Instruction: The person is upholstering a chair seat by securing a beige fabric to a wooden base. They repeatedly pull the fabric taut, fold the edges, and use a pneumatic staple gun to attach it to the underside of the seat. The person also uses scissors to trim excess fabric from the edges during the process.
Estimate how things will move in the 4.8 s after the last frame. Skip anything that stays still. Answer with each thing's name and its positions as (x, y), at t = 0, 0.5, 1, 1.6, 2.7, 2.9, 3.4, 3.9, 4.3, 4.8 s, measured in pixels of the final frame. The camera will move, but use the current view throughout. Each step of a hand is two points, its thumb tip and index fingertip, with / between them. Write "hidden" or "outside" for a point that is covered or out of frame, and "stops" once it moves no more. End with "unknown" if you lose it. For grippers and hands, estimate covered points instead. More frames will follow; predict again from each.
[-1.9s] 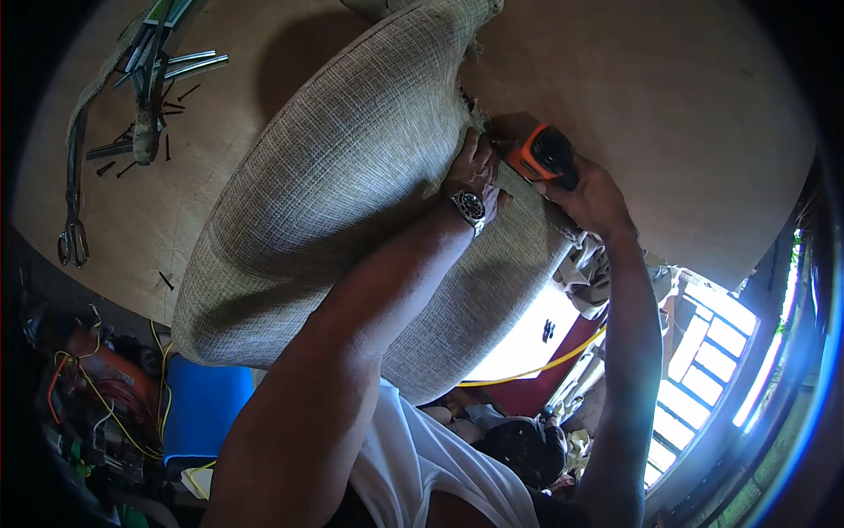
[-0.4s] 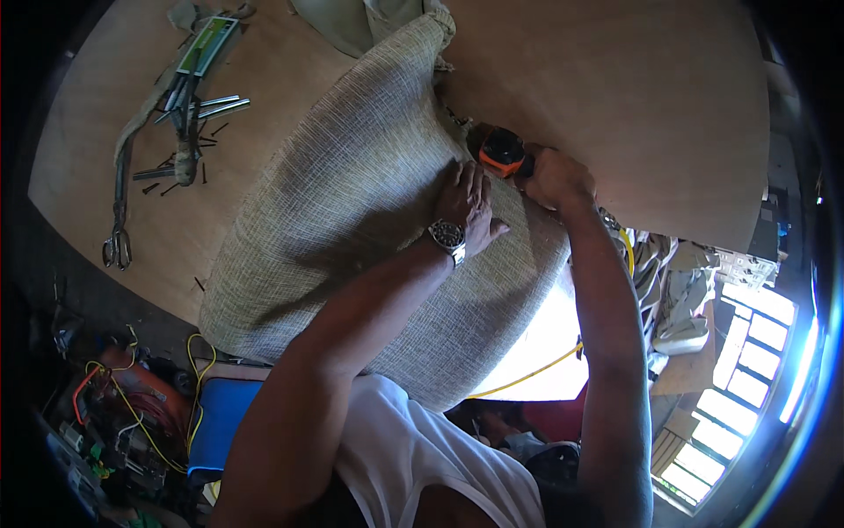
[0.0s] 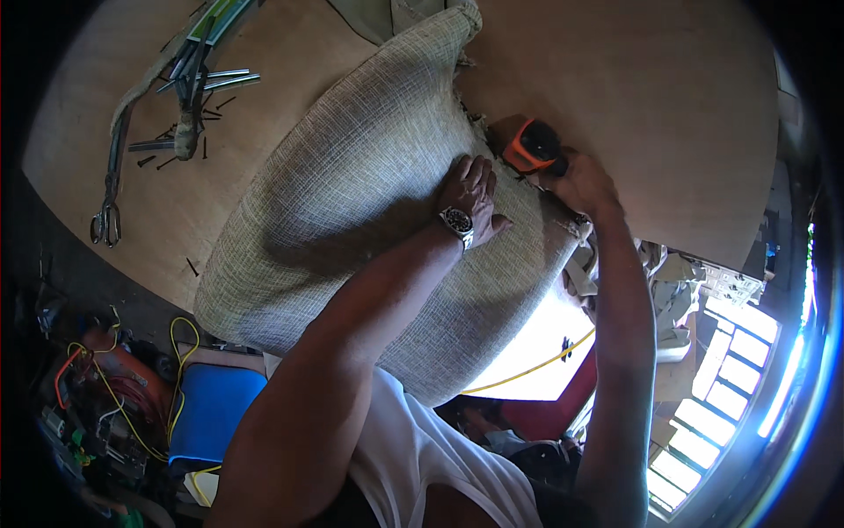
orange and black pneumatic staple gun: (539, 152) (521, 150) (540, 148) (523, 147) (520, 148) (517, 149) (638, 319) (476, 373) (404, 383) (485, 349)
beige upholstered chair seat with plywood back: (385, 218) (383, 216) (389, 210) (382, 213) (387, 209) (388, 210) (415, 210) (409, 211) (415, 245) (430, 236)
left hand: (506, 219)/(488, 169) (507, 220)/(490, 169) (507, 222)/(492, 176) (505, 215)/(486, 174) (510, 212)/(491, 170) (508, 213)/(492, 168) (505, 207)/(498, 163) (512, 317)/(535, 265) (439, 319)/(481, 279) (386, 352)/(410, 327)
right hand: (532, 182)/(548, 158) (520, 173)/(535, 152) (533, 179)/(541, 158) (517, 176)/(534, 160) (528, 174)/(537, 151) (525, 177)/(538, 157) (609, 336)/(623, 322) (464, 374)/(465, 377) (406, 404)/(415, 377) (466, 363)/(490, 349)

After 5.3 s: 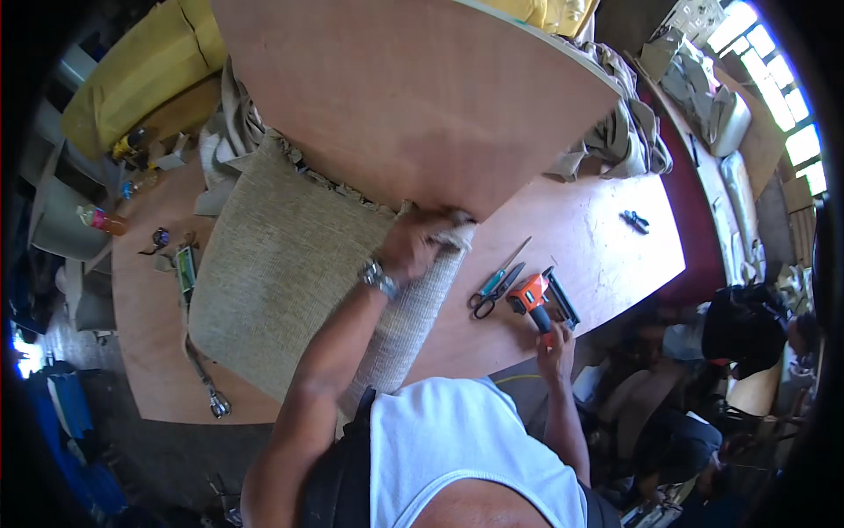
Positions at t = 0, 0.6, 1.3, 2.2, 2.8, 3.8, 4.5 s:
orange and black pneumatic staple gun: (541, 301) (543, 312) (545, 325) (545, 325) (545, 325) (539, 304) (544, 304)
beige upholstered chair seat with plywood back: (323, 264) (312, 266) (308, 266) (327, 246) (309, 264) stops
left hand: (439, 239)/(450, 219) (419, 241)/(419, 235) (398, 223)/(395, 202) (426, 238)/(425, 235) (408, 252)/(407, 232) (417, 254)/(409, 238) (429, 250)/(428, 235)
right hand: (543, 343)/(553, 324) (450, 239)/(448, 228) (429, 234)/(424, 224) (425, 285)/(422, 275) (415, 261)/(418, 233) (537, 338)/(548, 317) (535, 330)/(551, 312)

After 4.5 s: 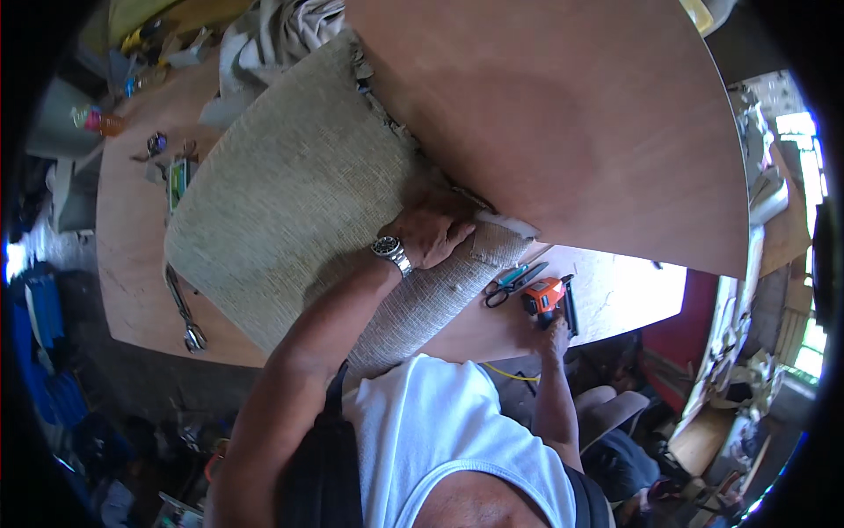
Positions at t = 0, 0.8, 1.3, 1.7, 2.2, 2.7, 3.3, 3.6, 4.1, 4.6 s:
orange and black pneumatic staple gun: (550, 302) (520, 199) (524, 207) (517, 210) (500, 212) (507, 185) (481, 199) (487, 196) (486, 205) (536, 252)
left hand: (470, 227)/(470, 208) (479, 231)/(474, 220) (483, 233)/(480, 228) (484, 234)/(485, 220) (480, 241)/(486, 219) (481, 234)/(478, 225) (479, 239)/(476, 230) (478, 240)/(474, 235) (474, 242)/(471, 239) (465, 223)/(468, 217)
right hand: (535, 325)/(554, 313) (517, 205)/(536, 225) (508, 193)/(527, 210) (491, 201)/(518, 190) (478, 211)/(504, 189) (475, 177)/(507, 177) (463, 196)/(500, 221) (463, 194)/(502, 209) (467, 210)/(506, 227) (519, 275)/(538, 269)

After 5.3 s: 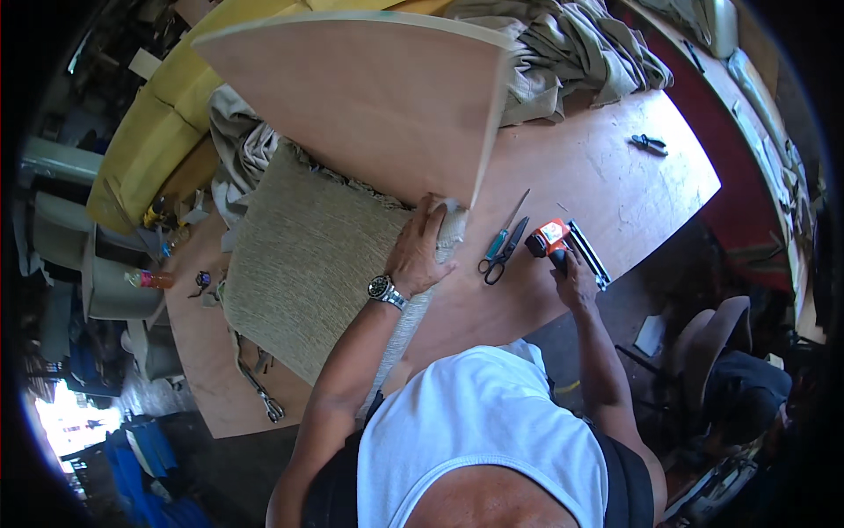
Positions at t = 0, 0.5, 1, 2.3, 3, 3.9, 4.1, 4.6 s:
left hand: (455, 262)/(441, 203) (428, 202)/(427, 196) (439, 201)/(437, 192) (444, 201)/(437, 191) (448, 212)/(452, 207) (441, 203)/(445, 196) (431, 203)/(437, 195) (444, 200)/(448, 194)
right hand: (554, 274)/(565, 253) (548, 285)/(562, 263) (528, 282)/(528, 259) (459, 212)/(465, 210) (460, 206)/(468, 203) (450, 200)/(455, 197) (451, 202)/(454, 197) (456, 204)/(456, 194)

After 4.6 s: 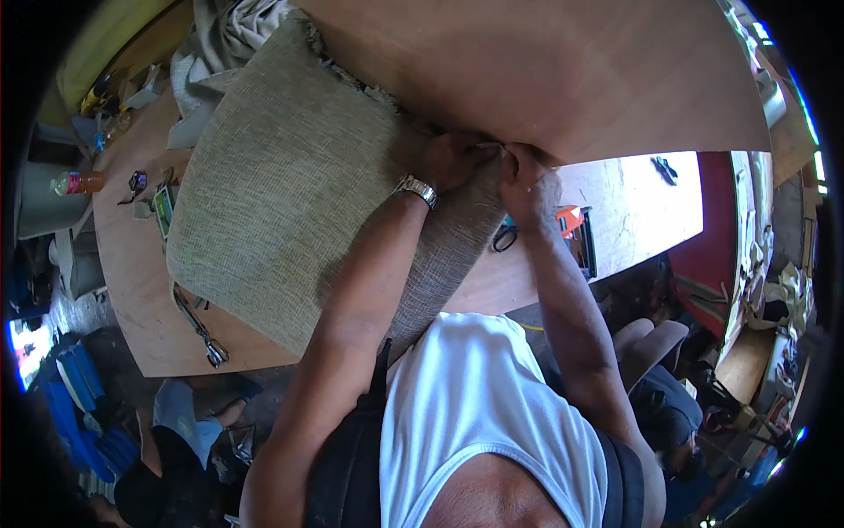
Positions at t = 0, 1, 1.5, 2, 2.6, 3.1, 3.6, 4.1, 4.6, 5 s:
orange and black pneumatic staple gun: (575, 231) (568, 231) (576, 230) (625, 219) (542, 144) (543, 156) (547, 163) (541, 167) (524, 162) (514, 163)
beige upholstered chair seat with plywood back: (326, 195) (333, 191) (327, 208) (343, 206) (343, 214) (330, 199) (329, 203) (328, 203) (328, 204) (327, 212)
left hand: (494, 152)/(494, 143) (483, 156)/(476, 149) (492, 146)/(491, 143) (506, 144)/(503, 139) (507, 149)/(500, 149) (515, 194)/(499, 163) (511, 230)/(511, 186) stops
right hand: (507, 162)/(509, 150) (552, 247)/(562, 221) (568, 262)/(575, 254) (619, 233)/(620, 237) (495, 137)/(532, 128) (503, 148)/(541, 143) (512, 151)/(550, 156) (509, 156)/(542, 151) (491, 150)/(524, 144) (484, 151)/(521, 135)

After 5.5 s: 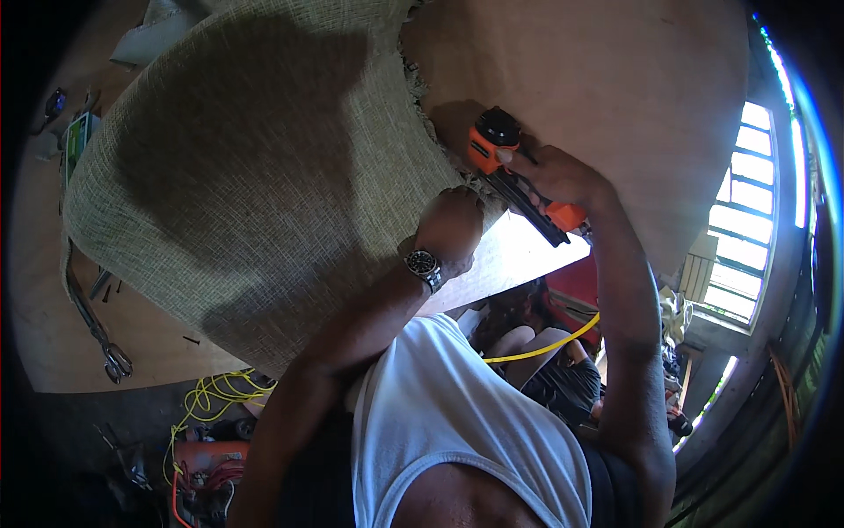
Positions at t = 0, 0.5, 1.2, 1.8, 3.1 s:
orange and black pneumatic staple gun: (514, 169) (528, 198) (525, 301) (516, 245) (528, 248)
beige upholstered chair seat with plywood back: (270, 185) (281, 175) (307, 164) (285, 163) (353, 230)
left hand: (464, 239)/(475, 200) (466, 240)/(478, 193) (448, 194)/(451, 151) (246, 277)/(186, 290) (262, 215)/(250, 177)
right hand: (498, 153)/(510, 155) (515, 196)/(519, 196) (501, 309)/(501, 301) (490, 256)/(504, 237) (462, 299)/(476, 281)

